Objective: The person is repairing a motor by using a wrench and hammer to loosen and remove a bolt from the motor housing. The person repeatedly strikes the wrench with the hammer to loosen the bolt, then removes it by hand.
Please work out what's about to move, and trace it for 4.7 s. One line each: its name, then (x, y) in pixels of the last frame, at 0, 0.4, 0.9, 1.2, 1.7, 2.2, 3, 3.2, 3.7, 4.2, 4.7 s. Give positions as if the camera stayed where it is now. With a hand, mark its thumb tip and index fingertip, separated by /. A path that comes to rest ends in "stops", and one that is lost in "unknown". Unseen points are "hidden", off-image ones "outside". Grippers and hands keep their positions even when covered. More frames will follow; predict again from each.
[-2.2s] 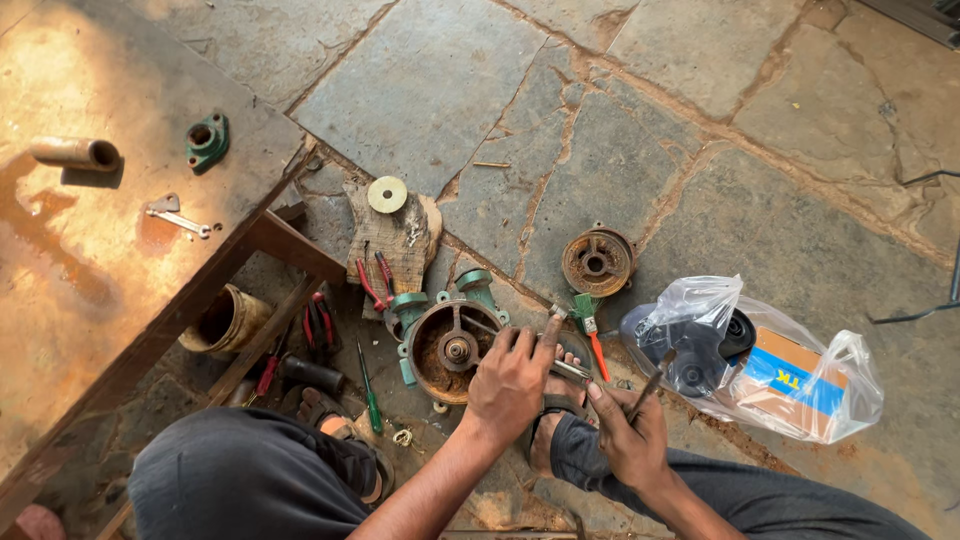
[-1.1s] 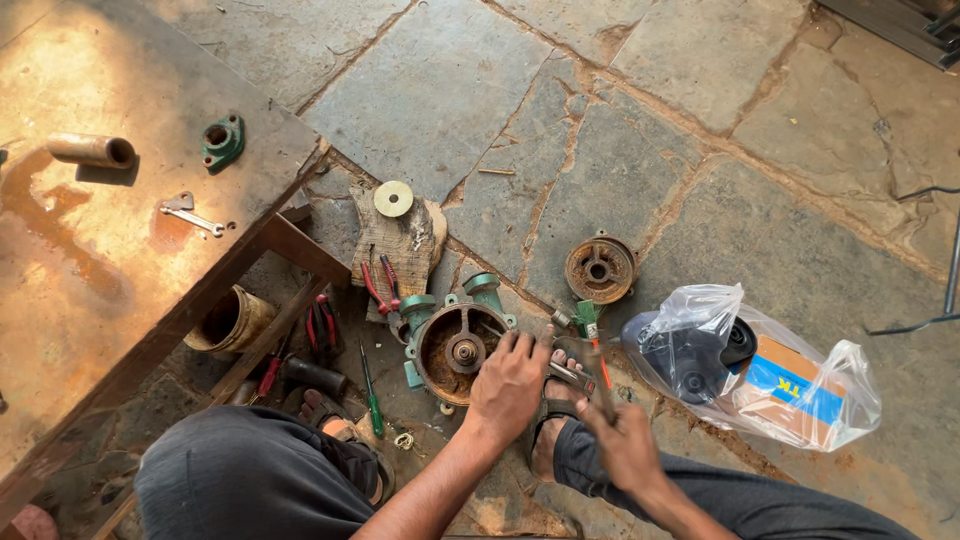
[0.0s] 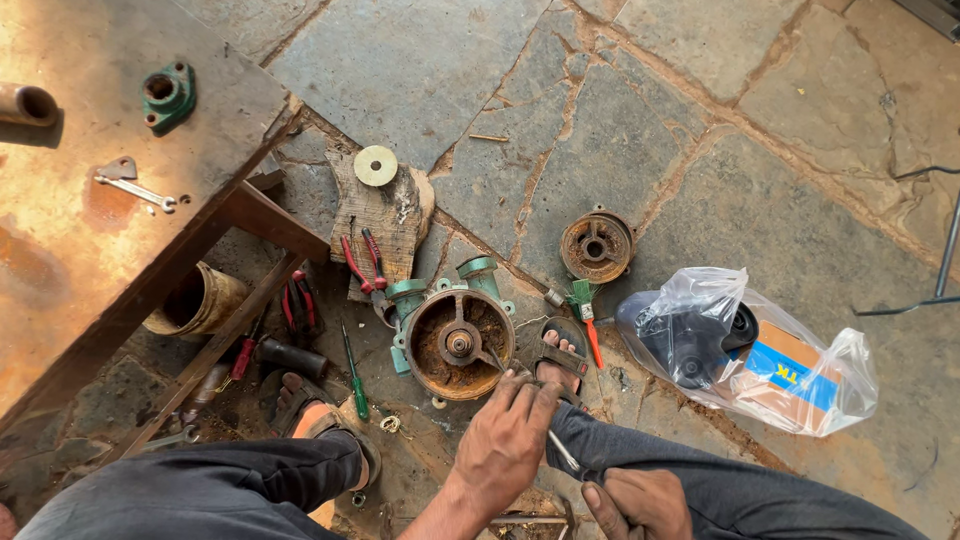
large rusty open-end wrench: (638, 532) (681, 494) (670, 468) (664, 455) (656, 436) (676, 323) (637, 343) (638, 346) (619, 375) (622, 409) (615, 393)
thin steel rod (screwdriver shaft): (537, 414) (562, 405) (567, 397) (565, 387) (556, 385) (483, 317) (516, 328) (518, 334) (526, 342) (517, 361) (516, 355)
left hand: (535, 421)/(548, 381) (590, 416)/(574, 403) (607, 395)/(571, 417) (601, 380)/(574, 398) (595, 373)/(571, 391) (502, 309)/(507, 302) (520, 334)/(527, 315) (520, 340)/(525, 321) (521, 356)/(535, 336) (515, 364)/(538, 344) (518, 360)/(531, 341)
right hand: (590, 485)/(629, 517) (621, 475)/(612, 484) (630, 465)/(627, 492) (642, 464)/(632, 466) (631, 446)/(632, 455) (647, 351)/(635, 383) (659, 392)/(655, 335) (661, 395)/(652, 339) (647, 418)/(631, 371) (670, 454)/(650, 422) (655, 435)/(646, 406)

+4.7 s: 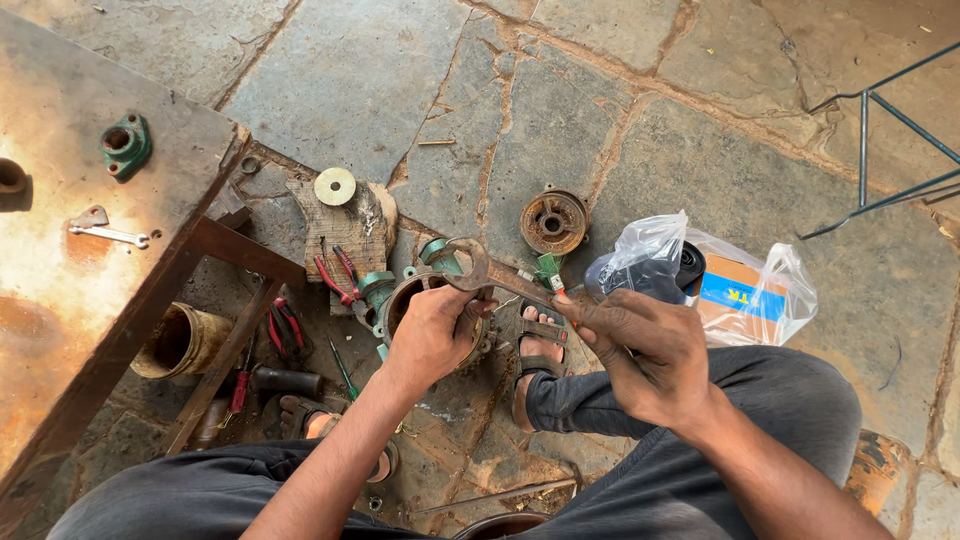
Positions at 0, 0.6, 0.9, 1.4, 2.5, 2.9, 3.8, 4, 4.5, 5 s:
large rusty open-end wrench: (547, 299) (544, 298) (559, 290) (555, 290) (554, 323) (565, 289) (405, 211) (401, 209) (425, 216) (441, 203)
thin steel rod (screwdriver shaft): (477, 303) (477, 303) (479, 299) (478, 299) (450, 328) (443, 296) (436, 276) (440, 275) (442, 276) (426, 274)
left hand: (479, 307)/(488, 288) (479, 313)/(490, 292) (477, 306)/(486, 286) (477, 307)/(487, 288) (470, 318)/(484, 299) (459, 295)/(461, 285) (448, 275)/(443, 261) (454, 278)/(457, 275) (455, 278)/(454, 273) (446, 273)/(440, 261)
right hand: (587, 327)/(570, 300) (582, 327)/(558, 303) (600, 318)/(586, 292) (599, 324)/(582, 297) (599, 340)/(568, 315) (595, 315)/(586, 294) (473, 239)/(422, 216) (468, 226)/(411, 206) (478, 241)/(444, 224) (477, 227)/(449, 202)

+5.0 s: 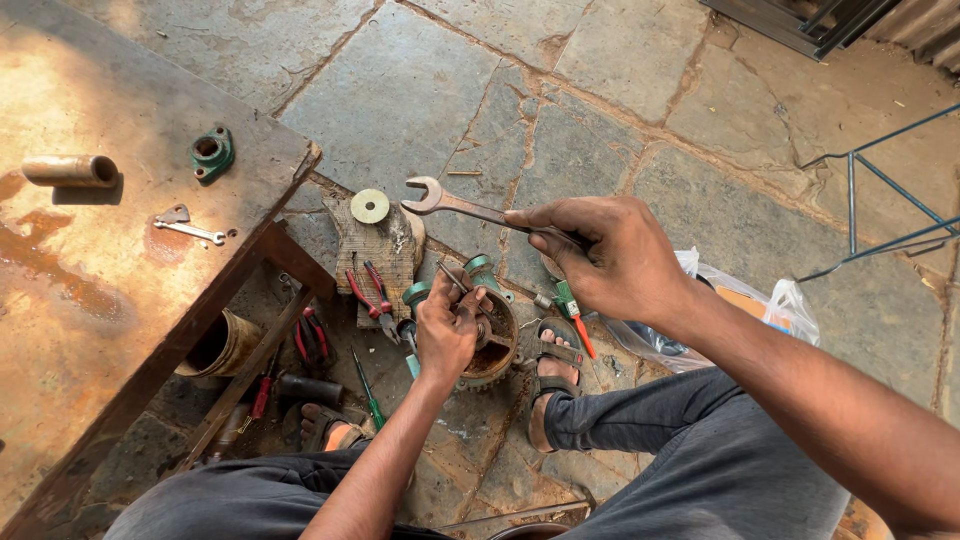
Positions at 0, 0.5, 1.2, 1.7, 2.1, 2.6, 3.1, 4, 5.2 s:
large rusty open-end wrench: (506, 219) (457, 232) (485, 271) (464, 237) (417, 214) (426, 227) (455, 247) (469, 272) (633, 257)
thin steel rod (screwdriver shaft): (462, 289) (463, 287) (477, 299) (455, 289) (455, 291) (457, 292) (454, 295) (460, 297) (439, 246)
left hand: (481, 290)/(476, 278) (477, 287)/(477, 277) (490, 297)/(490, 291) (472, 286)/(470, 280) (472, 286)/(469, 281) (475, 290)/(473, 283) (470, 290)/(463, 288) (478, 294)/(478, 291) (463, 253)/(458, 236)
right hand: (537, 243)/(513, 219) (488, 251)/(461, 237) (514, 283)/(483, 268) (497, 257)/(469, 242) (473, 232)/(440, 219) (463, 250)/(437, 234) (490, 259)/(464, 246) (519, 285)/(489, 273) (617, 283)/(615, 322)

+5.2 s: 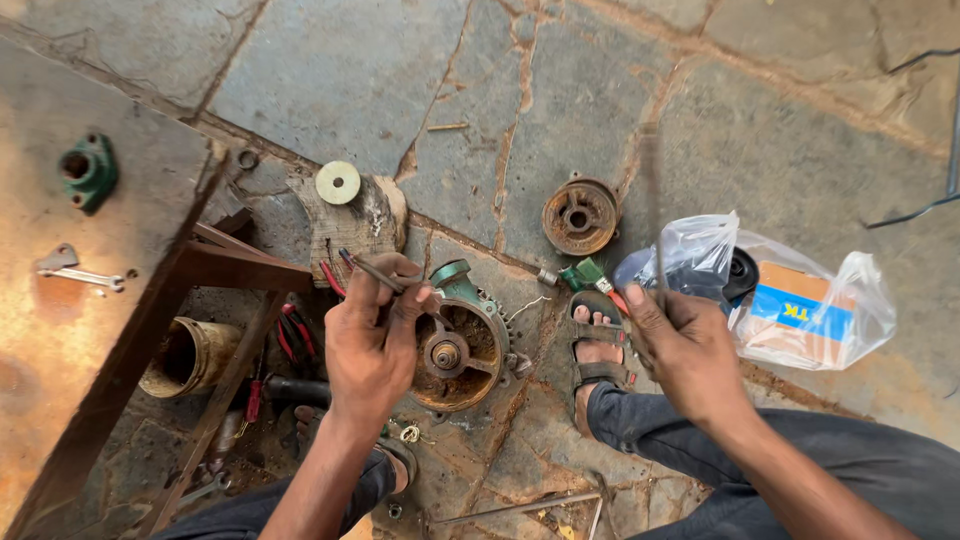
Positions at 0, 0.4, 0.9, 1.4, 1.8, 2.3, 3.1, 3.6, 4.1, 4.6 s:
large rusty open-end wrench: (657, 255) (611, 268) (625, 294) (613, 320) (626, 298) (598, 343) (605, 322) (589, 366) (676, 338) (705, 488)
thin steel rod (screwdriver shaft): (390, 283) (492, 288) (507, 312) (523, 325) (518, 315) (529, 335) (525, 331) (520, 335) (519, 335) (557, 387)
left hand: (424, 287)/(414, 267) (499, 295)/(501, 288) (503, 325)/(513, 309) (526, 337)/(523, 316) (529, 334)/(517, 318) (528, 347)/(533, 325) (529, 346)/(514, 335) (532, 359)/(515, 349) (527, 354)/(527, 344) (589, 399)/(573, 391)
right hand: (635, 294)/(635, 340) (608, 317)/(631, 358) (645, 340)/(622, 378) (623, 344)/(606, 357) (649, 340)/(632, 376) (621, 375)/(624, 417) (641, 361)/(637, 405) (604, 382)/(626, 417) (693, 386)/(667, 427) (644, 464)/(634, 506)

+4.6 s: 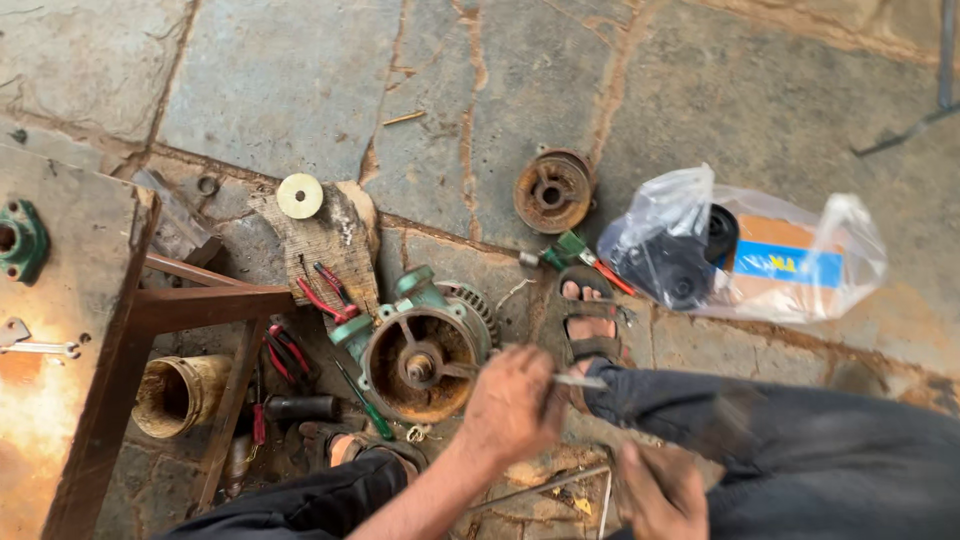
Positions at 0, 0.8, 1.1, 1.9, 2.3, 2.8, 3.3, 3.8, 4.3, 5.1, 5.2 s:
left hand: (566, 385)/(549, 378) (556, 400)/(540, 397) (562, 399)/(540, 399) (564, 384)/(540, 394) (566, 372)/(538, 392) (561, 372)/(550, 373) (557, 375)/(547, 376) (562, 382)/(544, 383) (553, 389)/(533, 391) (557, 382)/(545, 371) (557, 386)/(544, 373)
right hand: (634, 439)/(628, 481) (605, 495)/(606, 498) (598, 474)/(599, 474) (605, 473)/(607, 473) (606, 478)/(614, 479) (631, 487)/(625, 465) (637, 488)/(630, 465) (624, 466)/(625, 472) (640, 448)/(647, 469) (617, 468)/(619, 453) (624, 474)/(623, 452)

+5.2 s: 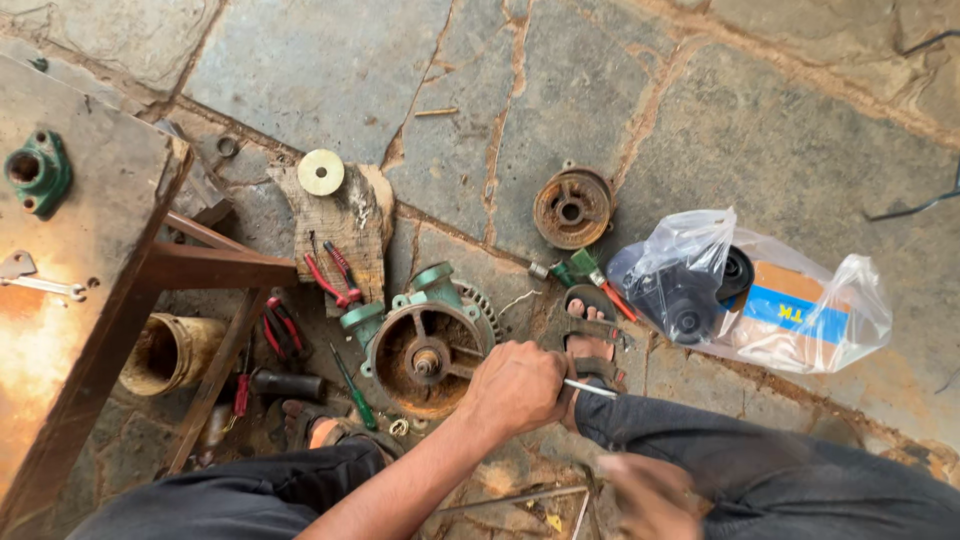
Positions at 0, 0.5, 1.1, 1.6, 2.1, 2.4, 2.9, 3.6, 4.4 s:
large rusty open-end wrench: hidden hidden hidden hidden hidden hidden (687, 429) (577, 233) (585, 218)
thin steel rod (screwdriver shaft): (540, 375) (539, 375) (535, 379) (531, 398) (529, 393) (525, 389) (528, 342) (466, 256) (483, 263)
left hand: (568, 400)/(555, 385) (569, 390)/(553, 387) (571, 391)/(550, 386) (553, 409)/(537, 404) (561, 413)/(541, 404) (553, 401)/(537, 400) (552, 333)/(526, 354) (475, 267)/(484, 258) (493, 272)/(498, 266)
right hand: (614, 494)/(616, 473) (613, 484)/(613, 481) (625, 476)/(620, 469) (586, 498)/(581, 489) (577, 494)/(593, 510) (587, 485)/(584, 498) (632, 442)/(630, 472) (589, 263)/(580, 234) (593, 248)/(579, 210)

